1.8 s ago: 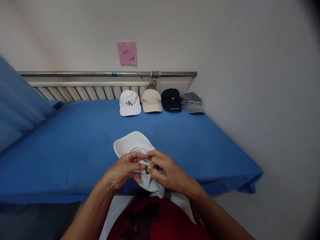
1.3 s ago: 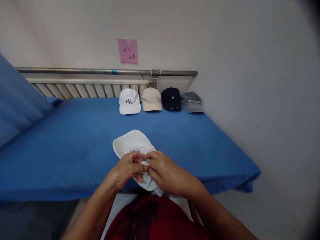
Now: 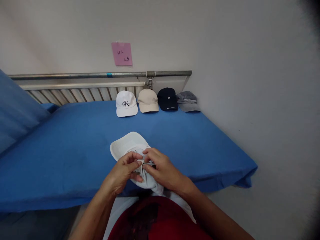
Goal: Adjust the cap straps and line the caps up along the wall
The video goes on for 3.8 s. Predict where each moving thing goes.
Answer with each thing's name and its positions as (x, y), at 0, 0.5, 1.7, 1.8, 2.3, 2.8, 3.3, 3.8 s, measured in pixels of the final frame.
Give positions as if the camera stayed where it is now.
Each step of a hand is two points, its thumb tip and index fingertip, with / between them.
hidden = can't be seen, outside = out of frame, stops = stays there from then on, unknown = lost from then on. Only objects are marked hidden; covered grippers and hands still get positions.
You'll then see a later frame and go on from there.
pale blue cap with dark pony logo: (138, 160) (140, 161) (144, 164) (144, 164) (144, 167) stops
left hand: (146, 161)/(142, 158) (144, 162)/(141, 160) (145, 170)/(145, 171) (146, 172)/(145, 175) (140, 175)/(137, 180) (141, 175)/(144, 169) (139, 174)/(139, 176) (143, 180)/(142, 186)
right hand: (146, 164)/(145, 165) (149, 170)/(145, 169) (157, 172)/(154, 172) (157, 173)/(154, 173) (159, 170)/(153, 160) (161, 164)/(158, 159) (159, 166)/(159, 162) (157, 172)/(153, 168)

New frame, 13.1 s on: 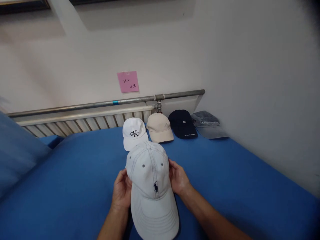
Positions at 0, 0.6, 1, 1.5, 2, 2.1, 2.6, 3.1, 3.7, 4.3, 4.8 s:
pale blue cap with dark pony logo: (152, 187) (154, 188) (152, 188) (154, 189) (151, 189) (152, 190) (151, 191) (150, 191) (152, 189) (161, 184) (155, 184)
left hand: (129, 170)/(129, 166) (136, 168)/(138, 164) (131, 173)/(130, 169) (137, 173)/(133, 161) (134, 169)/(138, 164) (134, 169)/(138, 165) (134, 170)/(138, 165) (131, 169)/(135, 166) (134, 170)/(138, 166) (145, 209)/(144, 202) (143, 222)/(137, 200)

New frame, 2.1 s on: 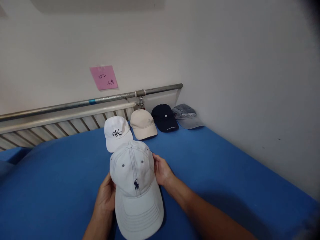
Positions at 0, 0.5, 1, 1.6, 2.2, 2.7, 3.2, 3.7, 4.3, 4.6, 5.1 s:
pale blue cap with dark pony logo: (136, 187) (136, 188) (134, 188) (136, 186) (144, 179) (138, 181) (72, 174) (71, 141) (88, 137) (88, 136) (89, 138)
left hand: (117, 170)/(120, 165) (117, 171)/(121, 165) (114, 171)/(117, 166) (117, 171)/(120, 166) (128, 208)/(126, 202) (125, 222)/(118, 202) (43, 220)/(41, 201) (59, 161)/(57, 154) (81, 153)/(79, 147) (81, 153)/(78, 146) (81, 155)/(80, 148)

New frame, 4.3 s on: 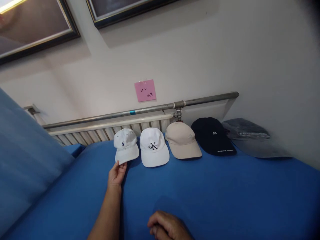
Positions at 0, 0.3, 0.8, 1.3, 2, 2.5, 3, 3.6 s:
left hand: (120, 161)/(118, 155) (120, 161)/(118, 154) (119, 163)/(119, 156) (121, 167)/(116, 164) (125, 164)/(125, 163) (125, 165)/(126, 163) (124, 165)/(125, 164) (126, 166)/(128, 166)

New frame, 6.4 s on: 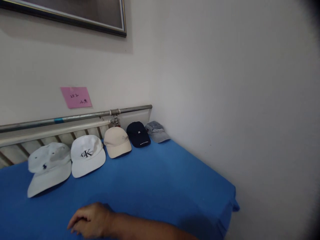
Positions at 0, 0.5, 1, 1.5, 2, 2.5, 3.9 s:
right hand: (73, 231)/(62, 231) (78, 228)/(67, 231) (110, 208)/(104, 213) (131, 165)/(128, 165) (129, 164)/(127, 162) (128, 164)/(127, 159) (134, 166)/(134, 149)

